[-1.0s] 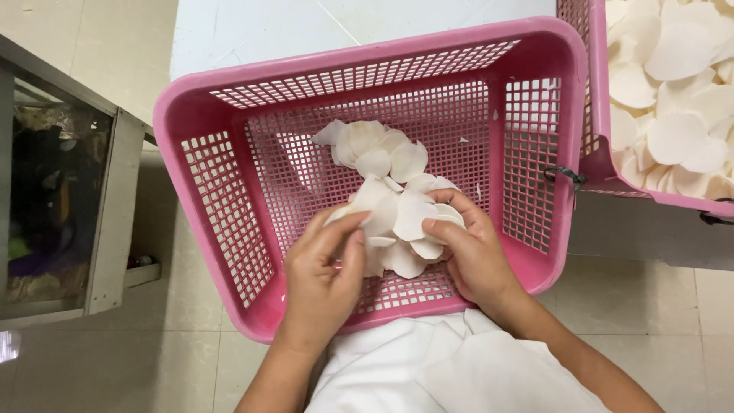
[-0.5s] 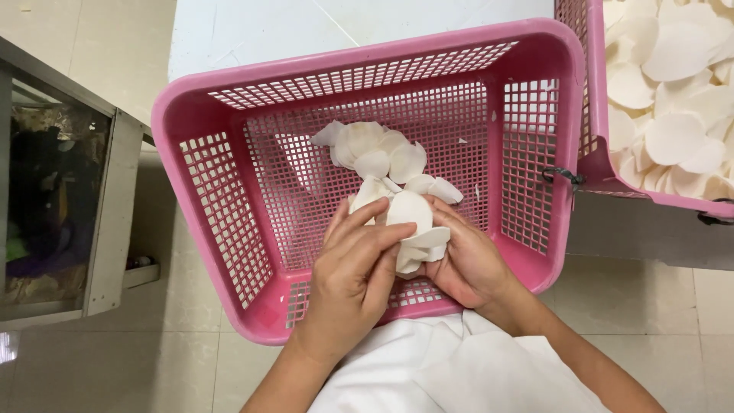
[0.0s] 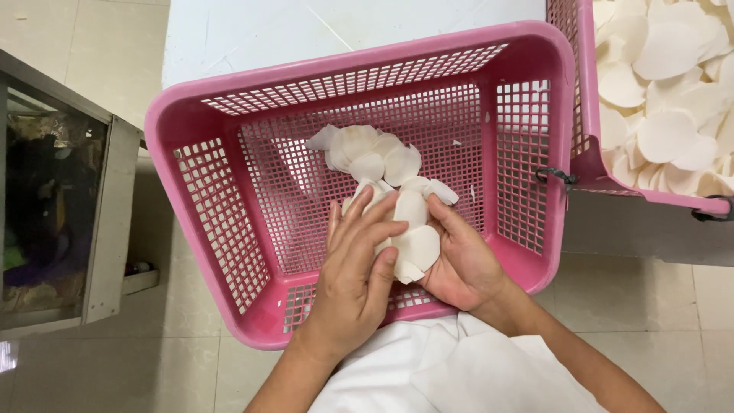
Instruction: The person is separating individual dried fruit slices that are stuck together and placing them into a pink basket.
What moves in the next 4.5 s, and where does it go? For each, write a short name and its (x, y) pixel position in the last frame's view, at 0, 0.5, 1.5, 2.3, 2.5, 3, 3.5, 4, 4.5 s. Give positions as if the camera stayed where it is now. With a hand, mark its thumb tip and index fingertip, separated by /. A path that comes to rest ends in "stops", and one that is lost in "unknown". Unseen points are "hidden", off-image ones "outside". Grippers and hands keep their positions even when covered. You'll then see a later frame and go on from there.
handful of white dried fruit slices: (413, 235) (627, 122) hidden hidden hidden hidden hidden hidden hidden
handful of white dried fruit slices: hidden (399, 237) (399, 237) (387, 226) (399, 222) (399, 205) (389, 218) (387, 215) (392, 213)
left hand: (390, 250)/(404, 229) (346, 251)/(353, 225) (357, 237)/(354, 213) (360, 231)/(365, 219) (378, 245)/(385, 233) (385, 245)/(378, 227) (390, 242)/(373, 206) (337, 221)/(338, 193) (338, 224)/(336, 196)
right hand: (430, 197)/(395, 192) (661, 107)/(633, 74) outside (411, 236)/(404, 230) (429, 210)/(390, 221) (427, 212)/(397, 196) (403, 238)/(381, 216) (423, 221)/(406, 207) (432, 209)/(422, 191)

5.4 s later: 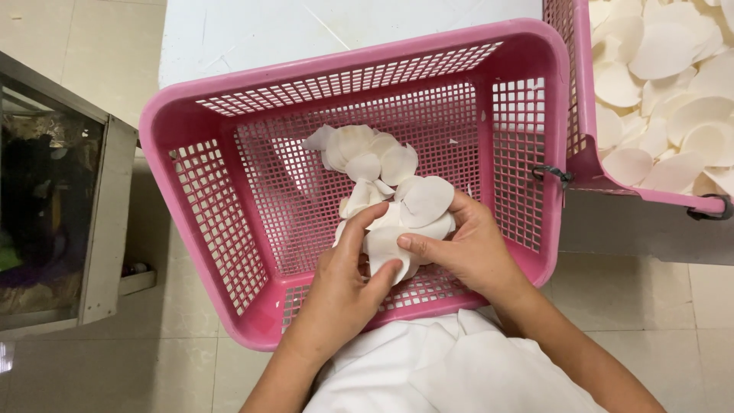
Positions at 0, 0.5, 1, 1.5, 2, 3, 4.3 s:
handful of white dried fruit slices: (407, 224) (410, 221) (387, 224) (370, 228) (361, 231) (367, 235) (340, 234)
left hand: (395, 266)/(387, 209) (376, 257)/(356, 197) (363, 238)/(350, 208) (369, 234)/(356, 202) (370, 231)/(348, 199) (378, 248)/(355, 200) (340, 241)/(327, 205)
right hand: (400, 241)/(405, 195) (410, 232)/(416, 193) (411, 217)/(397, 198) (408, 236)/(386, 191) (401, 239)/(383, 203) (433, 202)/(411, 189) (415, 225)/(418, 217)

